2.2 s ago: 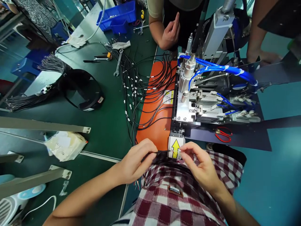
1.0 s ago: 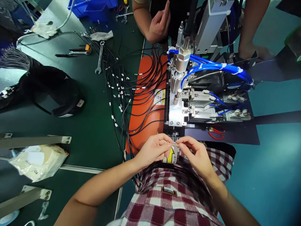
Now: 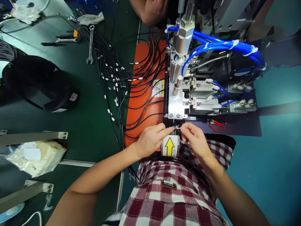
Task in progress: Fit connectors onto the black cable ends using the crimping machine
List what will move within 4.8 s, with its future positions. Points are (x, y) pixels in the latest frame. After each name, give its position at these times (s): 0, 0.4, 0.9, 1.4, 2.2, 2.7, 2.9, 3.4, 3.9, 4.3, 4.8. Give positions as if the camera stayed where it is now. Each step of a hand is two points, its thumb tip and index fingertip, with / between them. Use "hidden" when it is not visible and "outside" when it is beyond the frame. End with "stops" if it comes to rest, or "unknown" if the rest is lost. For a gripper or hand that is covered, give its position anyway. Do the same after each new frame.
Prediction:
right hand: (180, 127)/(182, 133) (179, 125)/(181, 130) (179, 125)/(180, 129) stops

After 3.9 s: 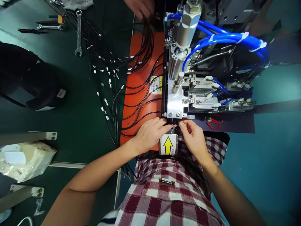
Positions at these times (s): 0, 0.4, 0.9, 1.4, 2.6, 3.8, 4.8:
black cable: (122, 134) (121, 134) (121, 133) (122, 134) (122, 134) (123, 129) (123, 112)
left hand: (165, 129)/(171, 126) (166, 129)/(171, 126) (166, 130)/(171, 126) (166, 130)/(171, 126) (165, 135)/(172, 126) (150, 137)/(154, 124) (146, 116)/(151, 107)
right hand: (178, 124)/(177, 126) (177, 124)/(177, 126) (177, 123)/(178, 127) (176, 130)/(176, 132) (177, 122)/(178, 128) (183, 123)/(180, 128) (204, 140)/(202, 141)

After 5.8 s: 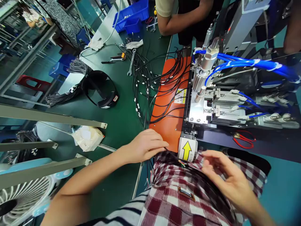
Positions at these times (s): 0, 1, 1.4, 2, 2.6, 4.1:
black cable: (145, 126) (152, 127) stops
left hand: (163, 148)/(168, 146) (188, 144)/(189, 146) (188, 142)/(187, 145) (192, 141)/(194, 140) (197, 142)/(194, 143) (196, 143)/(193, 144)
right hand: (203, 166)/(202, 155) (204, 143)/(203, 140) (194, 144)/(195, 148) (191, 144)/(192, 148) (195, 147)/(195, 149) (197, 146)/(195, 150)

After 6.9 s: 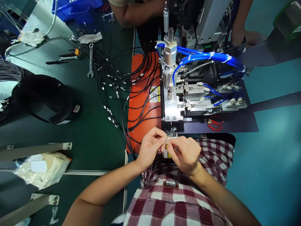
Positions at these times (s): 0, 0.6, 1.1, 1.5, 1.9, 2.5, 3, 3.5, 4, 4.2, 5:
left hand: (167, 137)/(165, 138) (174, 153)/(170, 152) (174, 150)/(172, 150) (171, 143)/(170, 143) (171, 141)/(170, 140) (175, 147)/(172, 147) (173, 139)/(169, 140) (172, 139)/(168, 141) (170, 138)/(167, 140) (172, 139)/(168, 140) (172, 139)/(168, 140)
right hand: (169, 144)/(168, 145) (174, 148)/(176, 152) (176, 146)/(178, 150) (174, 141)/(176, 145) (174, 144)/(174, 148) (173, 141)/(176, 146) (174, 139)/(174, 141) (171, 142)/(173, 145) (169, 143)/(168, 147) (171, 143)/(170, 142) (170, 140)/(172, 141)

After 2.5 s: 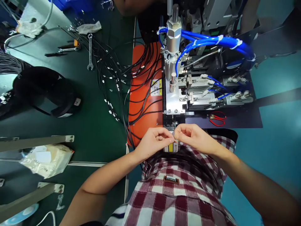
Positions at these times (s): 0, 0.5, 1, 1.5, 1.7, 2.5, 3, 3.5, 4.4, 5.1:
left hand: (176, 141)/(173, 141) (175, 132)/(170, 134) (173, 132)/(170, 134) (171, 131)/(168, 133) (174, 132)/(170, 134) (173, 132)/(170, 133) (171, 131)/(168, 133) (173, 133)/(169, 133) (171, 131)/(169, 134) (173, 136)/(175, 136)
right hand: (175, 135)/(178, 140) (176, 133)/(175, 135) (173, 136)/(174, 138) (170, 137)/(170, 141) (172, 137)/(171, 136) (172, 133)/(173, 135) (171, 135)/(172, 137) (171, 134)/(173, 136) (172, 134)/(172, 135) (181, 132)/(183, 137)

